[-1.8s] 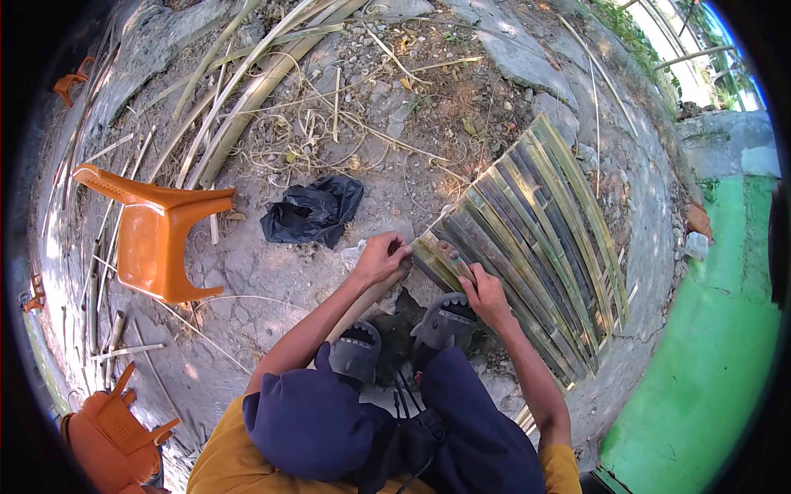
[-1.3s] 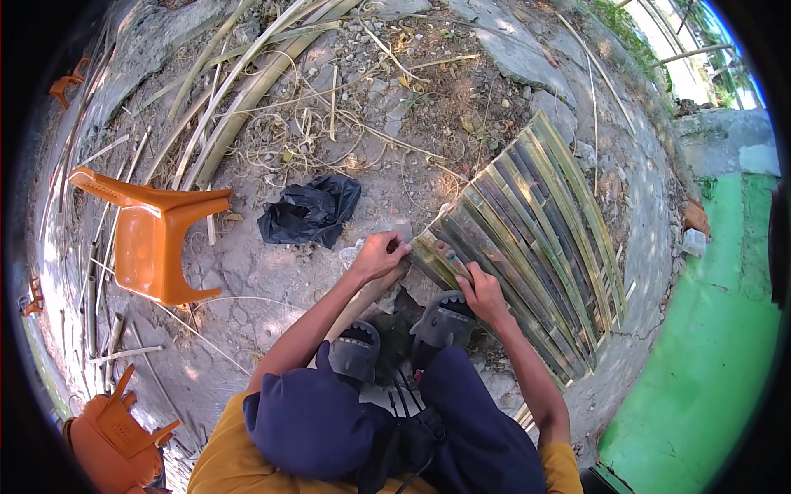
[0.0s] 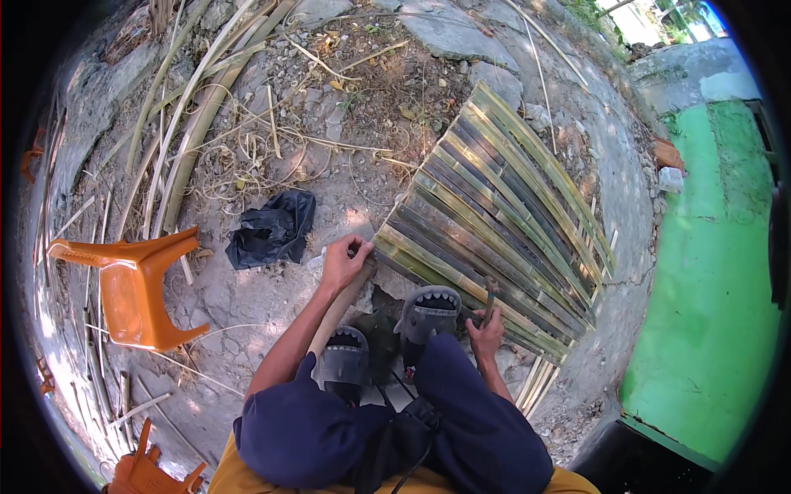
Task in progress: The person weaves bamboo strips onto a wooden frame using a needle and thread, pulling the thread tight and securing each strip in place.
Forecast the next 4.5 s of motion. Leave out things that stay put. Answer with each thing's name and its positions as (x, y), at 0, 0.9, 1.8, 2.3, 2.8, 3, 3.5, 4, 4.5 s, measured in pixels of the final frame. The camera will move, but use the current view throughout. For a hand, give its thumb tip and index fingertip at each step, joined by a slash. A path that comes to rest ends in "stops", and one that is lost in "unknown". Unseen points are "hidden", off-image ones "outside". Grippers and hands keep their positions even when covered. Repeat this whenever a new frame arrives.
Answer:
hammer with teal handle: (487, 316) (454, 274) (432, 260) (430, 266) (437, 255) (436, 257) (488, 314) (484, 318) (468, 286)
right hand: (466, 314)/(481, 310) (447, 276)/(454, 275) (425, 265)/(431, 257) (418, 271)/(423, 259) (426, 255)/(430, 246) (427, 258)/(432, 250) (466, 314)/(480, 311) (466, 313)/(480, 315) (460, 285)/(466, 285)

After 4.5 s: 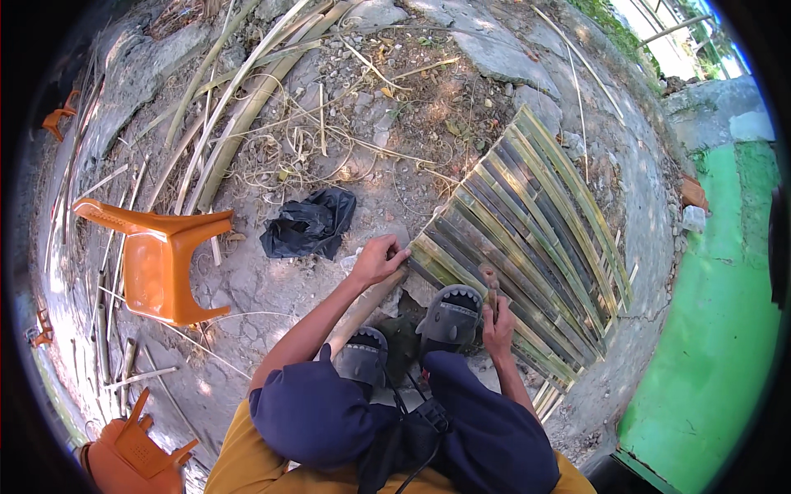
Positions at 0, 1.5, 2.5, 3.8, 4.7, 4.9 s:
hammer with teal handle: (494, 303) (457, 278) (459, 284) (458, 277) (471, 274) (479, 264)
left hand: (408, 248)/(394, 251) (410, 250)/(402, 254) (409, 247)/(400, 252) (412, 249)/(404, 255) (407, 254)/(400, 256) (379, 292)/(363, 269)
right hand: (487, 301)/(492, 302) (450, 284)/(454, 277) (452, 282)/(456, 272) (451, 286)/(457, 277) (461, 275)/(464, 269) (472, 265)/(473, 257)

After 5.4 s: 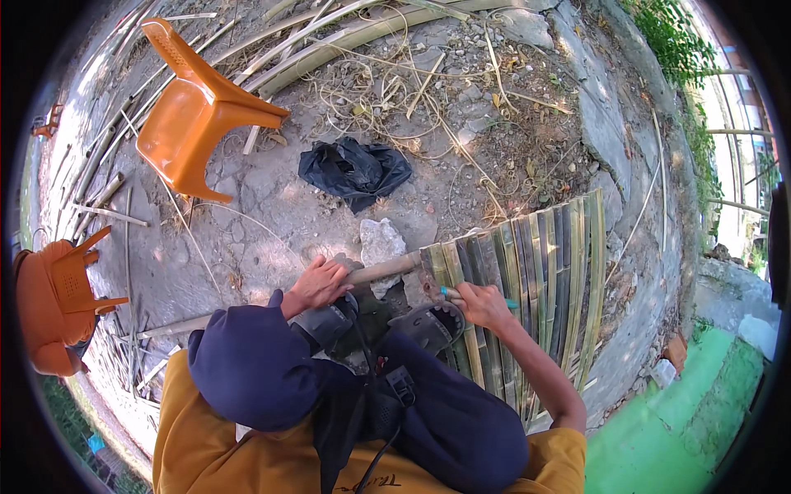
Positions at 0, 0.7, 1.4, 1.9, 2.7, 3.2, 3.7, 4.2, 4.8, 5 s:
hammer with teal handle: (465, 296) (467, 287) (459, 306) (461, 292) (489, 282) (482, 269) (483, 267) (476, 297) (478, 299) (475, 283)
right hand: (451, 296)/(459, 289) (449, 293)/(463, 290) (445, 299)/(455, 288) (449, 294)/(458, 288) (461, 280)/(476, 273) (455, 271)/(476, 266) (471, 264)/(478, 268) (474, 293)/(473, 288) (461, 285)/(466, 284) (469, 284)/(473, 282)

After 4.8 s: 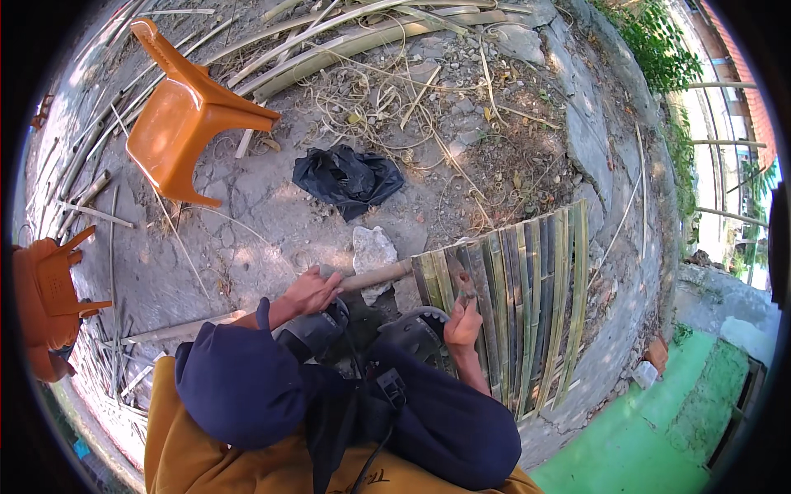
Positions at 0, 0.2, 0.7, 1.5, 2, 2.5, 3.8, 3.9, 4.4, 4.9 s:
hammer with teal handle: (465, 306) (462, 291) (473, 300) (454, 320) (447, 304) (456, 326) (543, 289) (467, 318) (373, 313) (362, 307)
right hand: (448, 293)/(453, 291) (456, 291)/(460, 290) (461, 288)/(467, 283) (440, 309)/(443, 301) (441, 305)/(448, 296) (438, 310)/(446, 301) (587, 273)/(569, 249) (498, 306)/(483, 292) (404, 303)/(392, 295) (391, 300)/(380, 293)

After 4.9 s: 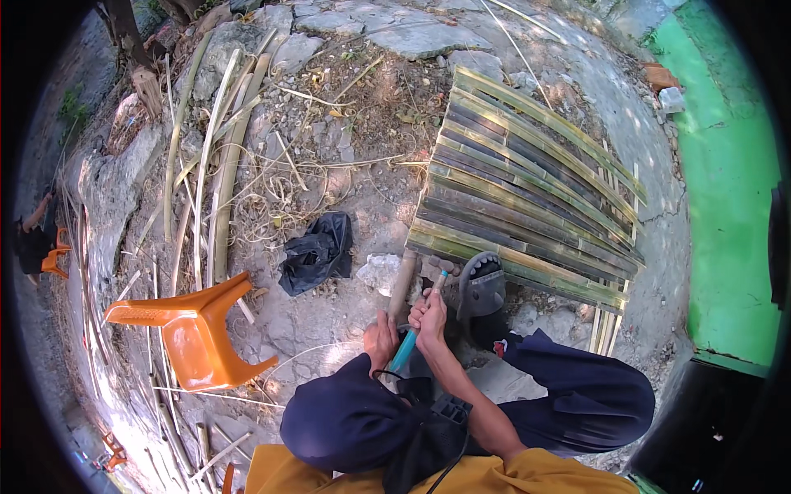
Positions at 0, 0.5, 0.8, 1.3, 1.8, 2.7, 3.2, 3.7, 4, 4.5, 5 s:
hammer with teal handle: (424, 311) (416, 306) (420, 304) (418, 305) (420, 303) (427, 303) (429, 284) (428, 281) (432, 283) (443, 288) (439, 283)
left hand: (392, 316)/(385, 316) (396, 259)/(391, 247) (404, 243)/(403, 241) (404, 243)/(403, 243) (405, 243)/(403, 243) (406, 241)/(402, 242) (412, 248)/(409, 242) (413, 246)/(408, 240) (414, 248)/(407, 242) (411, 248)/(405, 242) (408, 240)/(401, 240)
right hand: (435, 285)/(424, 290) (430, 280)/(417, 286) (433, 279)/(420, 286) (434, 279)/(421, 286) (430, 274)/(421, 285) (435, 277)/(425, 284) (423, 283)/(428, 278) (424, 281)/(432, 273) (430, 281)/(437, 272) (427, 281)/(438, 265) (429, 284)/(435, 274)

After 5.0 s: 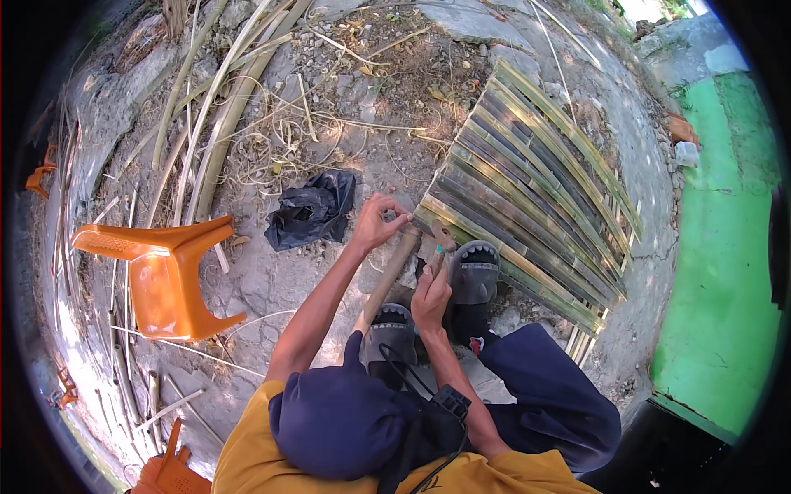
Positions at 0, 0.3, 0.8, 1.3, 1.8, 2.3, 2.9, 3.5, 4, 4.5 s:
hammer with teal handle: (435, 267) (444, 265) (433, 262) (450, 268) (452, 257) (484, 212) (473, 221) (481, 208) (482, 226) (478, 215)
left hand: (412, 216)/(405, 214) (409, 214)/(401, 216) (406, 244)/(396, 219) (407, 245)/(385, 217) (406, 245)/(386, 220) (401, 262)/(371, 236) unknown
right hand: (425, 266)/(432, 257) (429, 263)/(439, 253) (426, 261)/(430, 259) (439, 263)/(447, 254) (441, 252)/(444, 248) (473, 219)/(472, 204) (460, 246)/(453, 235) (469, 224)/(463, 214) (469, 241)/(464, 230) (465, 230)/(461, 219)

